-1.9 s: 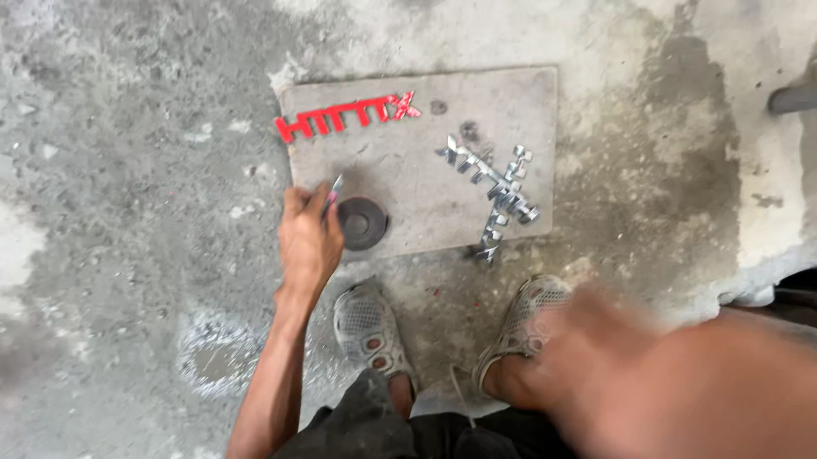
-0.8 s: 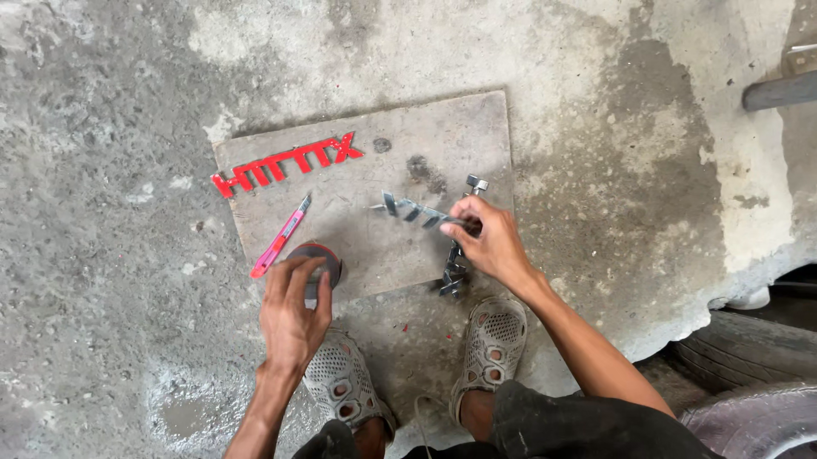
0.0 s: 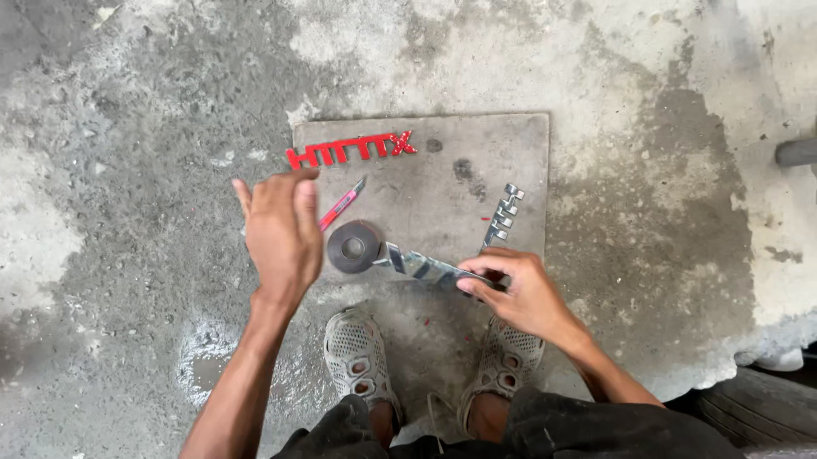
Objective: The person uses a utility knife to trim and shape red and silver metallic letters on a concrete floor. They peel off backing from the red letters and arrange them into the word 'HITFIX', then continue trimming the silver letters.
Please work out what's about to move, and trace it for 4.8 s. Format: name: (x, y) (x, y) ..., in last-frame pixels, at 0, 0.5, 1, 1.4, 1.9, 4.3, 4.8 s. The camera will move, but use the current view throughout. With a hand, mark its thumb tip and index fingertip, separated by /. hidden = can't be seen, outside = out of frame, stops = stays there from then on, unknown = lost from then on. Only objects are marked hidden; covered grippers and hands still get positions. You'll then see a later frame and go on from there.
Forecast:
silver letter emblem with X: (440, 272) (478, 245) (504, 238) (482, 237) (489, 237) (482, 216) (471, 220)
left hand: (324, 188)/(331, 182) (433, 257)/(436, 256) (434, 309)/(421, 301) (456, 278)/(451, 286) (463, 284)/(457, 288) (453, 219)/(445, 209) (438, 247)/(423, 246)
right hand: (459, 286)/(456, 272) (475, 233)/(471, 244) (491, 229)/(473, 239) (468, 245)/(447, 227) (463, 246)/(459, 246) (446, 204)/(437, 206) (468, 216)/(428, 217)

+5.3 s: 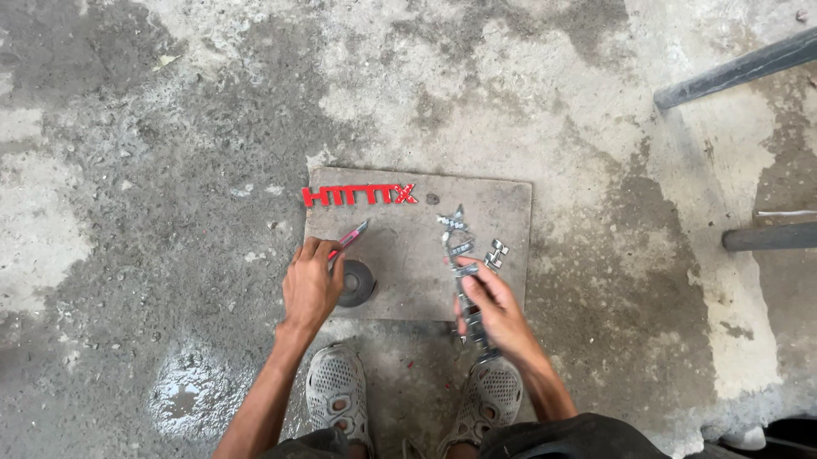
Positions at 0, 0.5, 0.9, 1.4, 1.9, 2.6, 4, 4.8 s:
pink utility knife: (338, 247) (300, 236) (171, 321) (133, 429) (87, 428) (101, 436) outside outside
silver letter emblem with X: (467, 280) (682, 135) (315, 287) (279, 328) (265, 340) (274, 365) (261, 377) (257, 376)
left hand: (346, 248)/(341, 239) (311, 230)/(307, 214) (176, 314)/(180, 300) (179, 348)/(172, 342) (162, 328)/(148, 322) (170, 340)/(155, 332) (172, 358)/(162, 353) (175, 365)/(161, 363)
right hand: (463, 277)/(448, 258) (678, 144)/(638, 124) (305, 289)/(324, 293) (284, 347)/(288, 323) (266, 353)/(247, 306) (173, 294)/(132, 261) (167, 304)/(133, 287) (169, 303)/(136, 286)

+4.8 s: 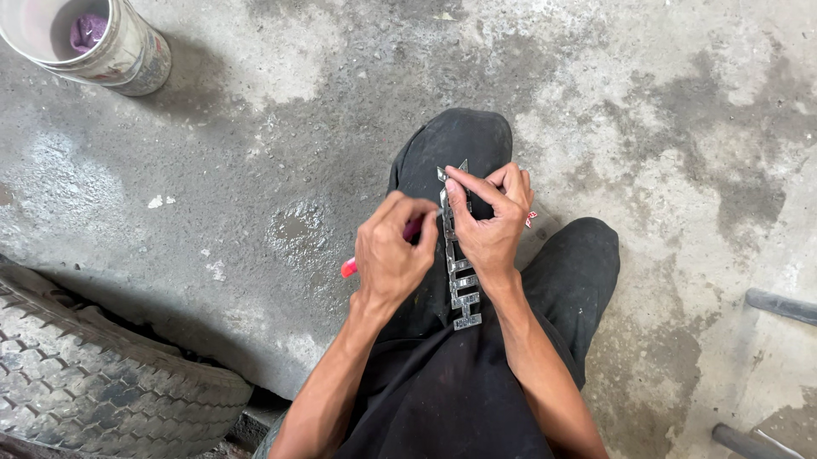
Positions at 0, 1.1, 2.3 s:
pink utility knife: (393, 238) (386, 241) (377, 247)
left hand: (433, 214)/(431, 208) (419, 214)/(418, 210) (419, 221)/(415, 217)

